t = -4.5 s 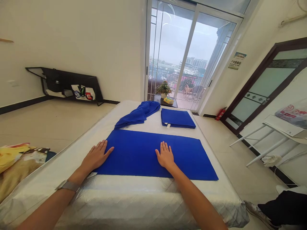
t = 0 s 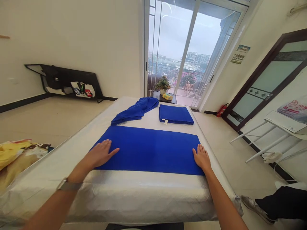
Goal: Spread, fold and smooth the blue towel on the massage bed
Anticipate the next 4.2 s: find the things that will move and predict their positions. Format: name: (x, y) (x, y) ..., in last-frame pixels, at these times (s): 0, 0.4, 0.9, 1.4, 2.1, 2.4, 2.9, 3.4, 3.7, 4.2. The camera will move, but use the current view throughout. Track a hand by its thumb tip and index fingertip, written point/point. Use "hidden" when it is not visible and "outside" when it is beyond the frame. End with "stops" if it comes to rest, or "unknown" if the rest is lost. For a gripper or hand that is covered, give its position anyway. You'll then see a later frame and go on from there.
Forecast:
left hand: (119, 150)/(114, 143) (158, 146)/(155, 137) (123, 130)/(117, 125) (123, 131)/(118, 125) (122, 131)/(117, 126) (121, 131)/(117, 126) (150, 133)/(146, 128) (141, 131)/(138, 126) (122, 128)/(118, 123) (123, 128)/(118, 123)

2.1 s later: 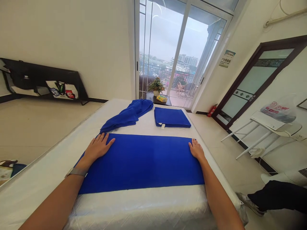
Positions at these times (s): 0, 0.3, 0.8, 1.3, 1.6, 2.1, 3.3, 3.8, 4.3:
left hand: (115, 140)/(108, 134) (114, 140)/(108, 134) (148, 141)/(143, 135) (137, 139)/(133, 133) (115, 136)/(109, 131) (115, 136)/(110, 131) (114, 137)/(109, 131) (151, 144)/(148, 137) (132, 141)/(128, 134)

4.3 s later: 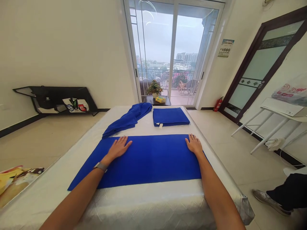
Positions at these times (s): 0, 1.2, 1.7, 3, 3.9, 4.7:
left hand: (131, 143)/(127, 137) (111, 142)/(107, 137) (110, 142)/(107, 137) (115, 140)/(112, 135) (115, 141)/(112, 136) (134, 138)/(135, 135)
right hand: (186, 139)/(190, 134) (162, 142)/(167, 136) (186, 138)/(190, 135) (187, 139)/(190, 135) (171, 139)/(174, 135) (188, 138)/(192, 134)

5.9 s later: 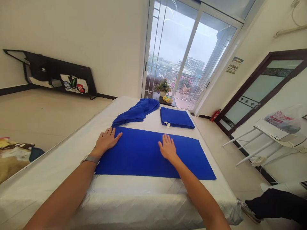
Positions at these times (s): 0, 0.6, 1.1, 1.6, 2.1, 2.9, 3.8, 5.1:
left hand: (121, 135)/(113, 129) (120, 135)/(113, 129) (158, 153)/(156, 143) (124, 161)/(120, 148) (109, 163)/(103, 150) (105, 165)/(103, 153) (140, 157)/(136, 145) (101, 162)/(100, 152)
right hand: (160, 142)/(164, 136) (194, 150)/(200, 147) (194, 150)/(199, 147) (194, 150)/(199, 147) (161, 159)/(164, 149) (200, 165)/(204, 158) (199, 164)/(204, 158) (188, 151)/(192, 146)

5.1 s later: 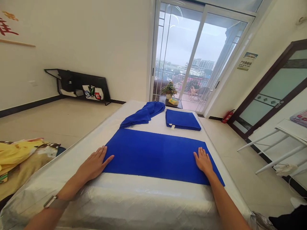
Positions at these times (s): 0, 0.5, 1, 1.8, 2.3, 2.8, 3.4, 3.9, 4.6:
left hand: (109, 160)/(109, 152) (168, 150)/(165, 141) (128, 135)/(123, 130) (127, 135)/(122, 129) (125, 136)/(121, 130) (132, 132)/(127, 131) (153, 137)/(149, 131) (133, 133)/(127, 128) (133, 133)/(128, 127)
right hand: (194, 153)/(199, 149) (199, 154)/(204, 149) (199, 154)/(204, 150) (166, 141)/(168, 136) (199, 146)/(203, 142) stops

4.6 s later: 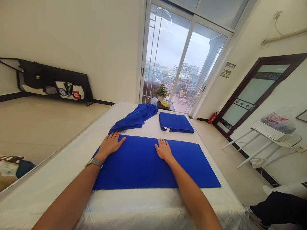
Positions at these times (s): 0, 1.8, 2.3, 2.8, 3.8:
blue towel: (152, 162) (152, 162) (152, 162) (156, 164) (141, 163)
left hand: (125, 138)/(119, 132) (221, 190)/(223, 180) (220, 186)/(223, 185) (226, 182)/(228, 184) (95, 190)/(98, 186)
right hand: (155, 144)/(158, 139) (200, 146)/(196, 144) (202, 144)/(200, 144) (204, 137)/(202, 136) (121, 137)/(121, 135)

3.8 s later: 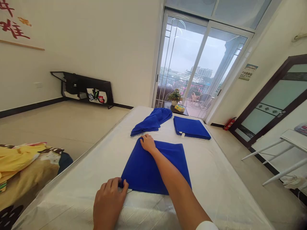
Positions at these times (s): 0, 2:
blue towel: (156, 166) (202, 182)
left hand: (121, 186)/(123, 183) (205, 192)/(208, 183)
right hand: (140, 139)/(140, 137) outside

